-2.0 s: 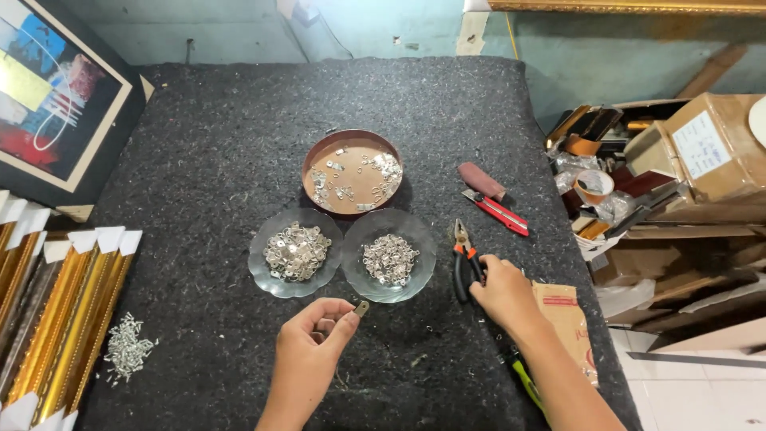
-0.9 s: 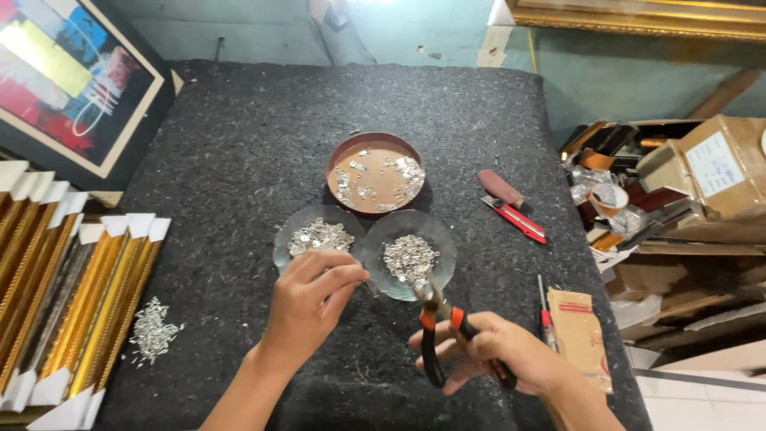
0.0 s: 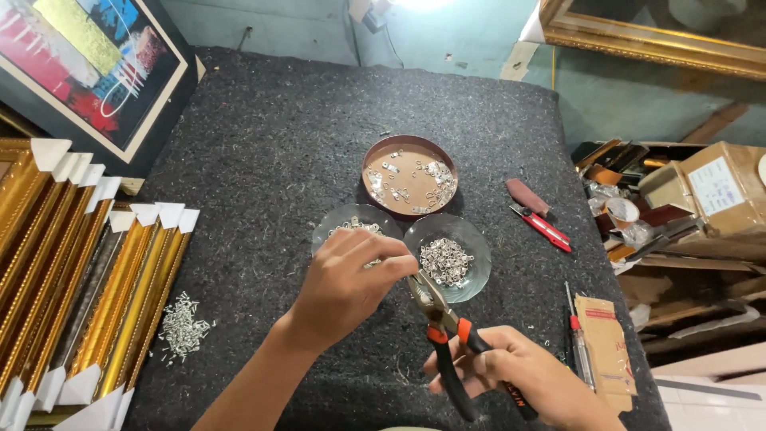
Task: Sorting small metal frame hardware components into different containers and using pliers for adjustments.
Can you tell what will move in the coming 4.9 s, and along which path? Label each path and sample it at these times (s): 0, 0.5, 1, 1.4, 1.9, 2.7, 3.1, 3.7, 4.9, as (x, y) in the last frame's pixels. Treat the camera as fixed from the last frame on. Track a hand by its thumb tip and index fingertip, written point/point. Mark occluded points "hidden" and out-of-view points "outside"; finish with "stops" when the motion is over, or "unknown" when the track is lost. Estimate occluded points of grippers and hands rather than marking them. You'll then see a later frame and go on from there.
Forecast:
orange and black pliers: (452, 336) (457, 333) (472, 337) (488, 342) (514, 302) (569, 257) (565, 259) (569, 255) (508, 251)
small metal hanger plate: (418, 272) (416, 270) (434, 276) (456, 283) (410, 297) hidden hidden hidden hidden
left hand: (408, 263)/(413, 266) (408, 258)/(413, 260) (426, 264)/(431, 265) (449, 276)/(452, 272) (409, 305)/(408, 312) (330, 289)/(314, 273) (322, 256)/(313, 245) (320, 255)/(312, 249) (300, 246)/(298, 238)
right hand: (471, 362)/(433, 359) (479, 362)/(439, 372) (475, 344)/(463, 385) (495, 351)/(492, 396) (521, 315)/(527, 335) (557, 280)/(554, 272) (569, 266)/(554, 285) (585, 251)/(572, 271) (497, 251)/(516, 254)

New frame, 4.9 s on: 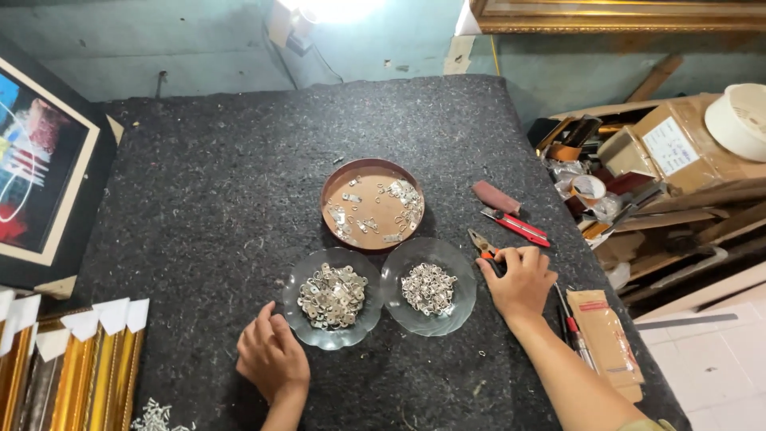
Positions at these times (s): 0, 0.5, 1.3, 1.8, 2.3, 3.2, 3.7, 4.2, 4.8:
orange and black pliers: (491, 257) (554, 231) (511, 226) (498, 262) stops
left hand: (272, 318)/(269, 304) (270, 314)/(271, 306) (285, 326)/(277, 315) (288, 336)/(282, 321) (280, 326)/(273, 313) (380, 227)/(393, 224) (382, 211)/(388, 218) (386, 212)/(389, 218) (387, 215)/(395, 218)
right hand: (481, 264)/(500, 264) (571, 238)/(562, 246) (524, 225)/(515, 235) (494, 287)/(501, 267) (489, 275)/(509, 260) (482, 264)/(503, 255) stops

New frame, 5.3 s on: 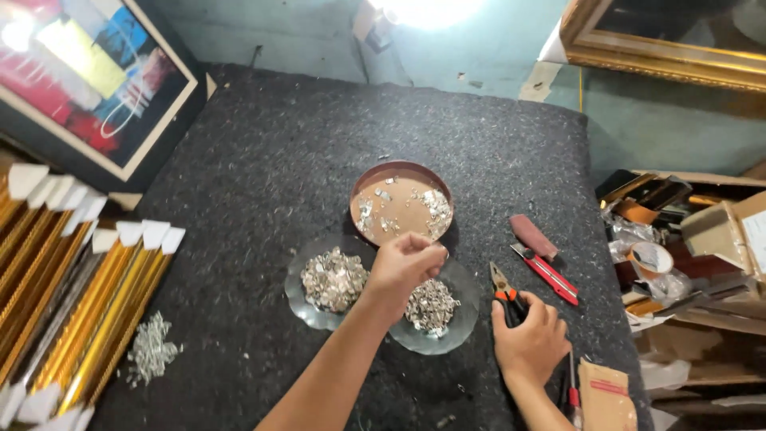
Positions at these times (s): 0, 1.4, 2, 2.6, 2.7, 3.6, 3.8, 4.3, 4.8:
small metal hanger plate: hidden (438, 365) (417, 376) (437, 381) (442, 385) (430, 371) (432, 373) (435, 377) (442, 362)
left hand: (446, 252)/(434, 255) (392, 358)/(404, 328) (379, 385)/(392, 358) (404, 387)/(410, 357) (409, 389)/(417, 359) (419, 383)/(418, 361) (420, 368)/(390, 350) (421, 378)/(395, 344) outside/(423, 352)
right hand: (497, 307)/(524, 298) (449, 366)/(447, 358) (450, 378)/(443, 358) (445, 384)/(452, 351) (441, 383)/(448, 356) (442, 380)/(436, 394) (438, 387)/(433, 391) (439, 385)/(443, 342) (459, 377)/(454, 381)

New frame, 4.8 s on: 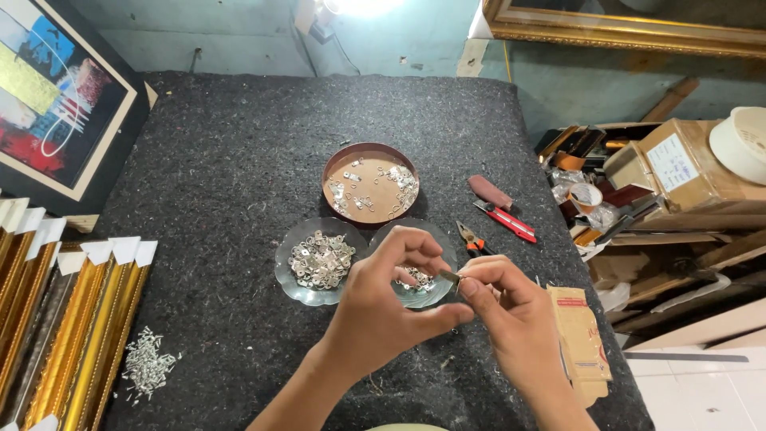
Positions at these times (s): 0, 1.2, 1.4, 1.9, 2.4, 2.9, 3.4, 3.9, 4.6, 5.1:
small metal hanger plate: (450, 275) (449, 284) (449, 283) (444, 289) (452, 297) (465, 293) (471, 282) (475, 292) (484, 285) (433, 272)
left hand: (468, 312)/(439, 259) (442, 290)/(403, 260) (442, 283)/(418, 259) (437, 288)/(415, 266) (448, 290)/(427, 261) (459, 283)/(422, 256) (461, 288)/(436, 253) (466, 286)/(425, 274) (479, 296)/(454, 280) (438, 279)/(431, 267)
right hand: (467, 282)/(462, 288) (456, 293)/(450, 273) (457, 289)/(453, 283) (454, 296)/(454, 291) (461, 306)/(457, 310) (474, 290)/(476, 305) (483, 290)/(488, 304) (487, 289)/(521, 296) (499, 286)/(539, 304) (516, 277)/(513, 271)

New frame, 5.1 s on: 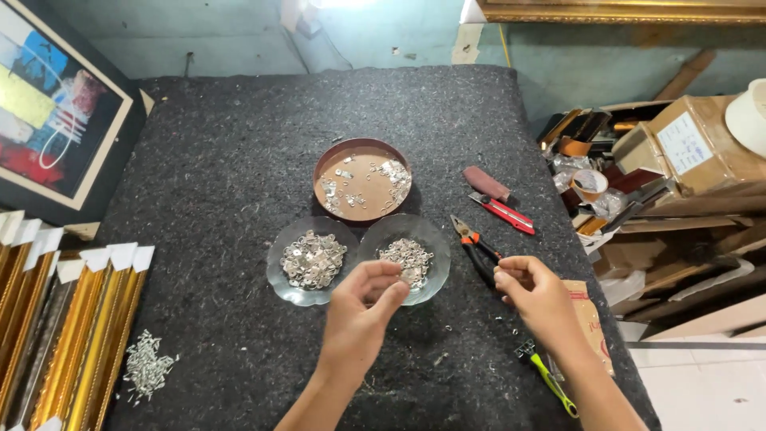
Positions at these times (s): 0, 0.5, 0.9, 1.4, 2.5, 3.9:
orange and black pliers: (473, 242) (471, 237) (473, 236) (380, 343) (278, 359) (387, 312)
small metal hanger plate: (405, 275) (376, 279) (359, 292) (316, 283) (237, 294) hidden
left hand: (408, 283)/(404, 269) (378, 287)/(378, 295) (345, 298)/(347, 288) (300, 281)/(306, 277) (240, 281)/(234, 285) (271, 280)/(248, 245)
right hand: (500, 275)/(498, 269) (483, 266)/(484, 257) (477, 240)/(473, 261) (393, 339)/(365, 356) (280, 361)/(259, 405) (369, 325)/(367, 328)

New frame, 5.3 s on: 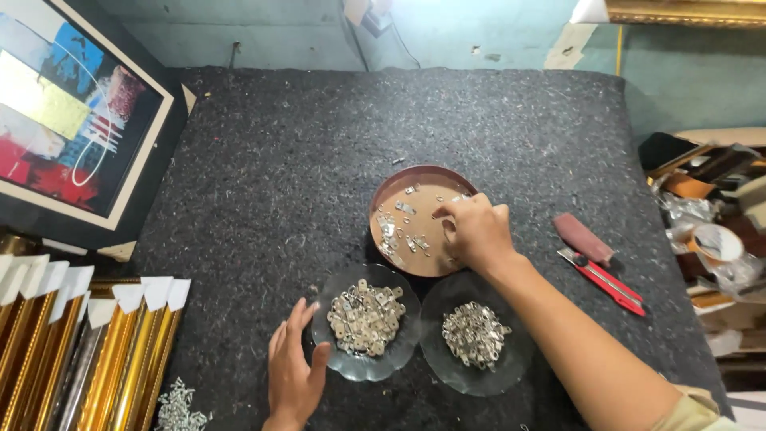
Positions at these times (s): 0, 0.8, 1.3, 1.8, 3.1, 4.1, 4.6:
small metal hanger plate: hidden hidden hidden (425, 201) outside outside outside
small metal ring: hidden hidden (446, 246) (446, 244) outside hidden hidden
left hand: (325, 338)/(304, 297) (380, 214)/(382, 211) (414, 179)/(411, 175) (425, 206)/(425, 211) outside outside outside
right hand: (450, 224)/(435, 218) (434, 231)/(432, 227) (453, 250)/(446, 249) (451, 242)/(444, 245) outside outside outside

